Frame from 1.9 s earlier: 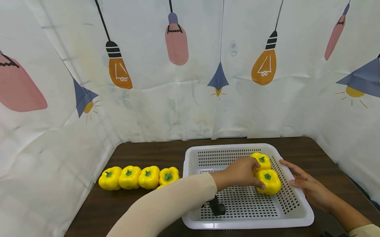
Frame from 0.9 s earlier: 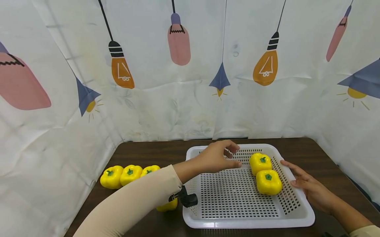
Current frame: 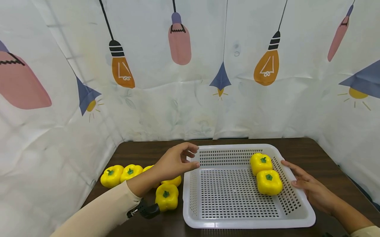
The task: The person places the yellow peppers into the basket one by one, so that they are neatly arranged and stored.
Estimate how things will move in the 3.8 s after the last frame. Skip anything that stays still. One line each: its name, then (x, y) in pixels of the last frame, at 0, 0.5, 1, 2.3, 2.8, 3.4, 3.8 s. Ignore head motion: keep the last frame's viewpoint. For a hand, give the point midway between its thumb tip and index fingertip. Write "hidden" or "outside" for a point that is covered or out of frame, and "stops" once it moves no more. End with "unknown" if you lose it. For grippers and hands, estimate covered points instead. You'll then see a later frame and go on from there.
yellow bell pepper: (167, 197) (167, 197) (167, 197) (167, 197) (167, 197) (163, 194) (163, 184)
left hand: (194, 159) (178, 165) (167, 176) (158, 197) (157, 199) (153, 195) (152, 185)

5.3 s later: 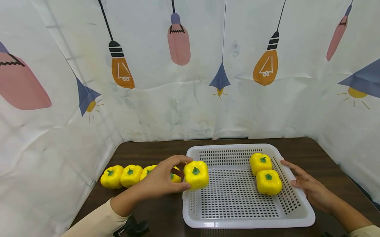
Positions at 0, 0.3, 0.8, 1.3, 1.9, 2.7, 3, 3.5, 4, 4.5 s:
yellow bell pepper: (196, 175) (205, 178) (220, 185) (234, 192) (248, 197) (262, 199) (265, 201) (270, 203) (274, 205) (276, 205)
left hand: (186, 175) (195, 178) (210, 186) (225, 193) (240, 198) (255, 200) (258, 202) (264, 204) (268, 207) (272, 207)

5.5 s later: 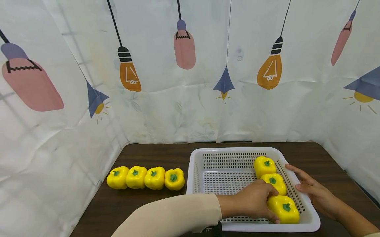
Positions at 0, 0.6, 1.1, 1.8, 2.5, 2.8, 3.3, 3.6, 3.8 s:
left hand: (276, 211) (273, 207) (263, 206) (218, 184) (178, 170) (163, 168) (138, 163) (126, 161) (121, 161)

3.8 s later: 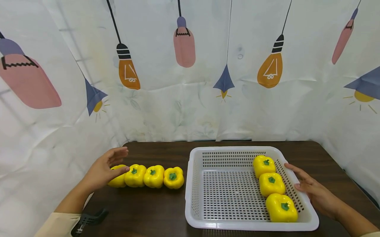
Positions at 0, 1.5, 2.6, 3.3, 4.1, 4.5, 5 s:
yellow bell pepper: (118, 176) (117, 176) (122, 155) (145, 150) (164, 149) (180, 150) (198, 152)
left hand: (120, 160) (109, 176) (110, 154) (133, 149) (154, 148) (170, 149) (189, 151)

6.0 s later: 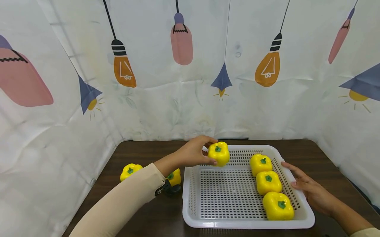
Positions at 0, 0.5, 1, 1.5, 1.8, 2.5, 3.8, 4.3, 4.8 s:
yellow bell pepper: (218, 154) (228, 155) (233, 158) (235, 160) (237, 160) (241, 164) (243, 166) stops
left hand: (212, 154) (222, 155) (227, 159) (229, 161) (231, 161) (236, 164) (238, 168) (237, 165) (234, 160)

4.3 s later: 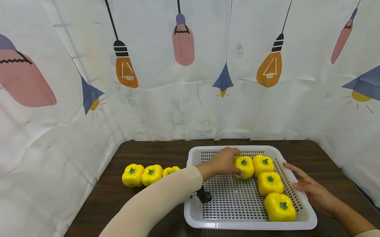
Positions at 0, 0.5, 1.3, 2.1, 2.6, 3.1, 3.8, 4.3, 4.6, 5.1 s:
left hand: (238, 165) (236, 161) (213, 155) (183, 154) (163, 153) (145, 160) (126, 168) (124, 174) (123, 174) (120, 167)

